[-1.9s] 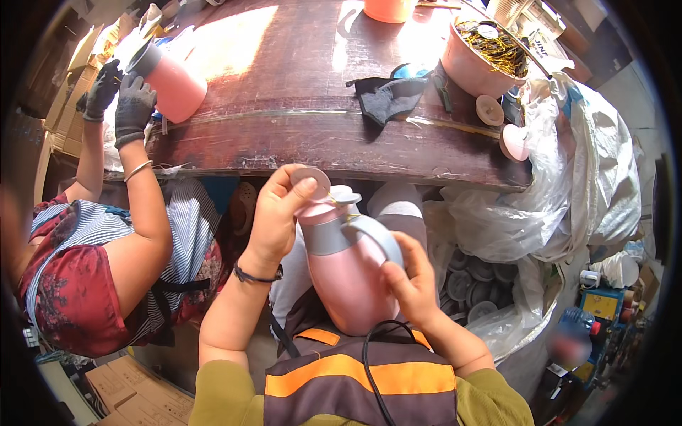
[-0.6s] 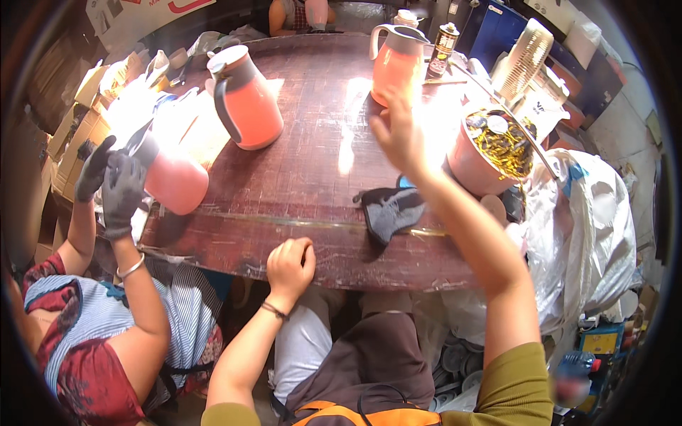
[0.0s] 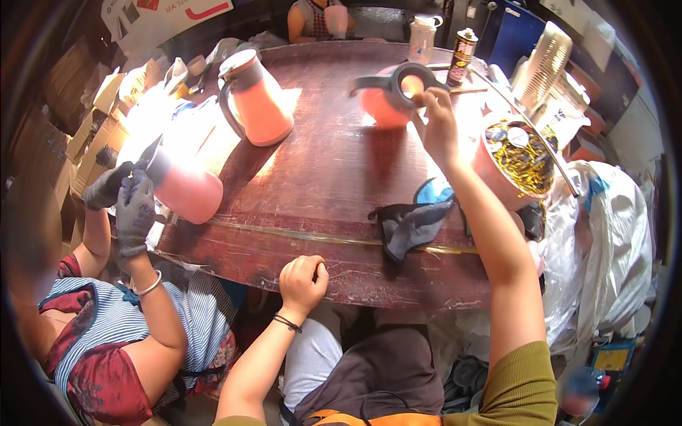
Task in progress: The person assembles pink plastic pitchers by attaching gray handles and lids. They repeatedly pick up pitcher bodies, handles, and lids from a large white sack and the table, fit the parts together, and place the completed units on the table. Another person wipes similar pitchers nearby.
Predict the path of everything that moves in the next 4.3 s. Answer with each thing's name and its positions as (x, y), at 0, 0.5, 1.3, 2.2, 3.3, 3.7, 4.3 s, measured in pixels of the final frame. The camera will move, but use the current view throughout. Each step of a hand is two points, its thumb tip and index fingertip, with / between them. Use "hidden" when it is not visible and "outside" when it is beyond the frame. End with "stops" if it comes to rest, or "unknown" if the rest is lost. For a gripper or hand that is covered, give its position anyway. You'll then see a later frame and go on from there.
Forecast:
pink pitcher with gray handle: (394, 96) (395, 365) (376, 358) (401, 341) (394, 351) (376, 339) (342, 354)
gray round pitcher base: hidden hidden (482, 393) (489, 390) (465, 385) (454, 380) hidden
left hand: (322, 265)/(321, 262) (399, 394)/(431, 354) (394, 326)/(383, 318) (376, 334)/(385, 340) (323, 341)/(339, 338) (288, 351)/(325, 332) (303, 357)/(311, 344)
right hand: (411, 109)/(416, 97) (441, 392)/(464, 366) (461, 397)/(480, 390) (494, 388)/(492, 391) (451, 402)/(461, 378) (441, 381)/(446, 357) (583, 313)/(582, 307)

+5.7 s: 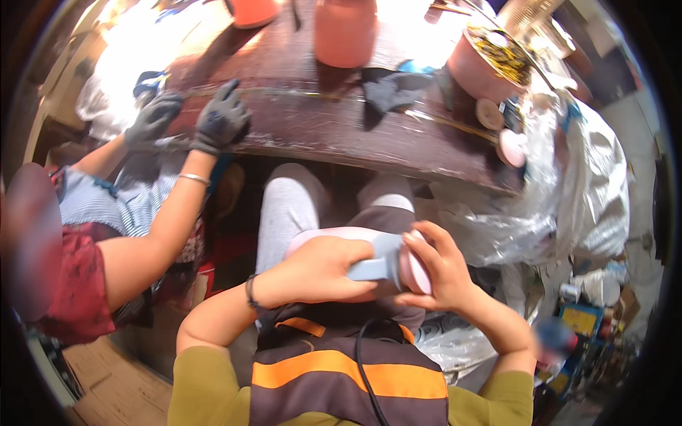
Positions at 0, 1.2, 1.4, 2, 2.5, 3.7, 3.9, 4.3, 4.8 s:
pink pitcher with gray handle: (346, 259) (353, 271) (347, 277) (345, 247) (327, 275) (351, 273) (368, 215) (357, 177) (351, 192)
pink pitcher lid: (417, 264) (413, 279) (405, 290) (416, 240) (365, 289) (391, 211) (388, 150) (351, 113) (349, 127)
round tag with gold tie: hidden hidden hidden hidden hidden hidden hidden (497, 42) (405, 160)
left hand: (374, 287)/(366, 267) (373, 279)/(371, 258) (367, 283)/(369, 260) (378, 276)/(377, 263) (381, 222)/(375, 221) (353, 248)/(348, 254) (334, 223)/(334, 231) (326, 199)/(333, 201) (333, 192)/(343, 181)
right hand: (396, 300)/(405, 238) (397, 305)/(396, 277) (398, 310)/(390, 302) (403, 238)/(417, 208) (362, 323)/(348, 310) (374, 223)/(368, 184) (449, 115)/(444, 101) (497, 48)/(501, 43) (413, 159)/(411, 150)

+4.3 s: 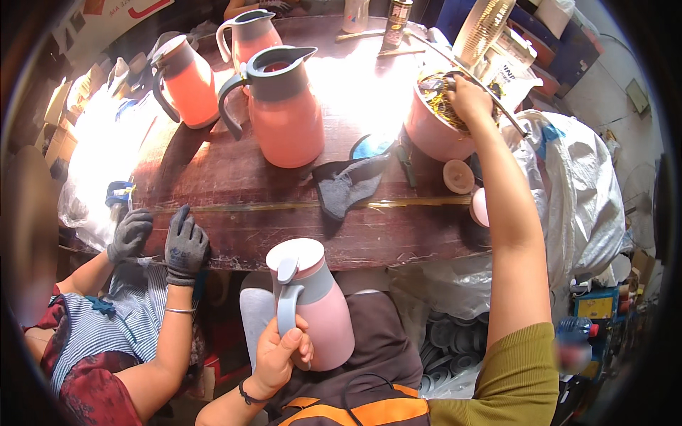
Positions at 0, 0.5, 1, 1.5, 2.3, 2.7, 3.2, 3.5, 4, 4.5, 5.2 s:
pink pitcher with gray handle: (315, 311) (315, 319) (319, 347) (319, 347) (319, 347) (323, 368) (320, 349) (303, 318) (158, 150) stops
pink pitcher with gray handle: (285, 111) (285, 111) (285, 111) (285, 111) (285, 111) (285, 111) (285, 111) (285, 111) (285, 111) (317, 258) (387, 364)
pink pitcher lid: (295, 257) (300, 259) (307, 268) (307, 268) (307, 268) (298, 316) (316, 330) (287, 320) (134, 115) stops
round tag with gold tie: (452, 83) (365, 272) (359, 289) (328, 308) (308, 289) (276, 278) (284, 334) (352, 394) hidden hidden hidden
left hand: (293, 331)/(302, 326) (302, 313)/(310, 298) (300, 309)/(306, 302) (309, 329)/(328, 315) (294, 285)/(302, 282) (254, 269)/(272, 269) (249, 328)/(268, 321) (227, 422)/(228, 409) (254, 238)/(243, 215) (234, 297)/(216, 270) (407, 360)/(368, 350)
right hand: (453, 90)/(457, 81) (372, 272)/(370, 258) (371, 292)/(367, 279) (340, 319)/(335, 327) (369, 309)/(363, 282) (352, 352)/(360, 326) (354, 355)/(361, 334) (341, 343)/(348, 317) (258, 119)/(263, 87) (351, 319)/(387, 282) (458, 324)/(464, 320)

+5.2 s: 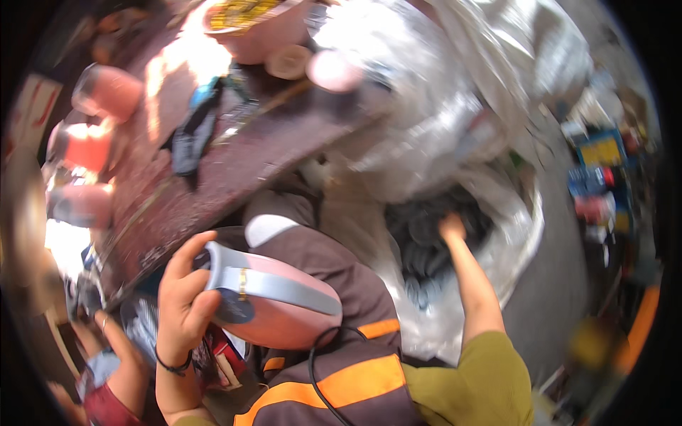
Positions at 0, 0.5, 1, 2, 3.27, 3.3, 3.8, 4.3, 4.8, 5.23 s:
pink pitcher with gray handle: (277, 300) (266, 287) (261, 285) (264, 274) (239, 276) (225, 286) (263, 304) (253, 302) (263, 298) (260, 299)
left hand: (220, 294)/(219, 290) (201, 256)/(212, 275) (190, 247)/(211, 263) (191, 279)/(210, 265) (163, 299)/(160, 281) (159, 299)/(158, 279) (228, 302)/(222, 272) (210, 308)/(207, 266) (208, 305)/(202, 288) (215, 310)/(213, 299)
right hand: (440, 217)/(446, 211) (462, 198)/(461, 193) (461, 199)/(462, 191) (314, 325)/(303, 289) (307, 244)/(302, 245) (306, 240)/(300, 239) (267, 267)/(257, 250) outside/(270, 7) (395, 28)/(394, 28) (495, 117)/(505, 115)

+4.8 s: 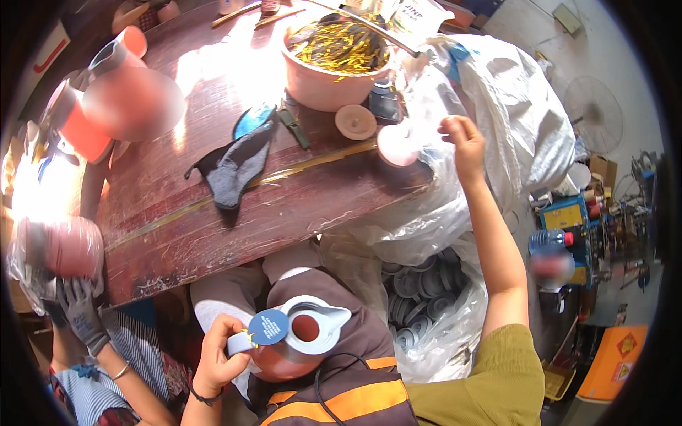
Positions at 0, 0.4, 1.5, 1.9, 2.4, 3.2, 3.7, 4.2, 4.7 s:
pink pitcher with gray handle: (295, 343) (294, 343) (311, 349) (292, 356) (277, 348) (278, 350) (278, 339) (288, 356) (283, 350)
pink pitcher lid: hidden hidden (387, 294) (344, 337) (334, 335) (330, 333) (339, 324) (337, 350) (327, 320)
left hand: (245, 351)/(239, 335) (249, 356)/(245, 345) (302, 348)/(298, 328) (292, 388)/(303, 379) (310, 375)/(313, 356) (300, 362)/(286, 356) (304, 357)/(286, 353) (288, 365)/(282, 344) (304, 359)/(288, 354)
right hand: (449, 122)/(445, 119) (485, 192)/(491, 190) (389, 322)/(382, 256) (354, 360)/(325, 311) (342, 355)/(325, 299) (345, 355)/(321, 308) (351, 342)/(330, 291) (366, 358)/(319, 359) (329, 350)/(319, 285)

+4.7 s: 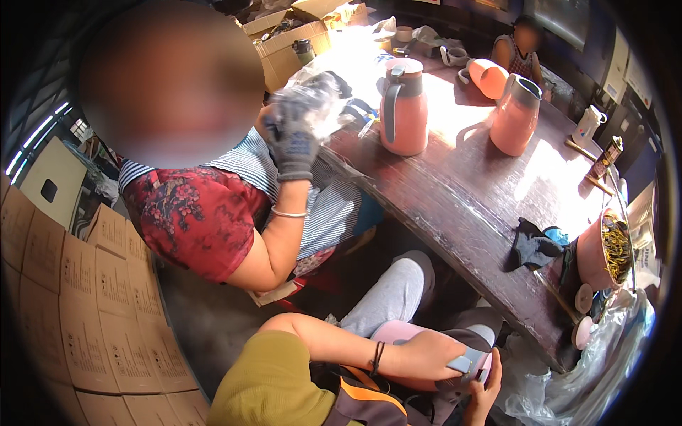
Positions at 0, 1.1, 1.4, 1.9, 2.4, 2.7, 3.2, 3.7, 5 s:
pink pitcher with gray handle: (426, 354) (438, 347) (493, 256) (458, 142) hidden hidden hidden (459, 132) (459, 132)
pink pitcher lid: (484, 368) (501, 355) (558, 232) (465, 91) hidden hidden hidden hidden (505, 111)
left hand: (458, 370)/(451, 358) (446, 379)/(452, 364) (481, 272)/(474, 263) (445, 131)/(431, 127) (503, 360)/(508, 358) (462, 416)/(467, 412) outside outside (482, 385)/(483, 381)
right hand: (474, 382)/(495, 350) (483, 371)/(507, 337) (508, 363)/(500, 349) (474, 381)/(473, 374) (436, 389)/(427, 389) (455, 373)/(459, 380) (421, 411)/(417, 413) outside (562, 397)/(570, 395)

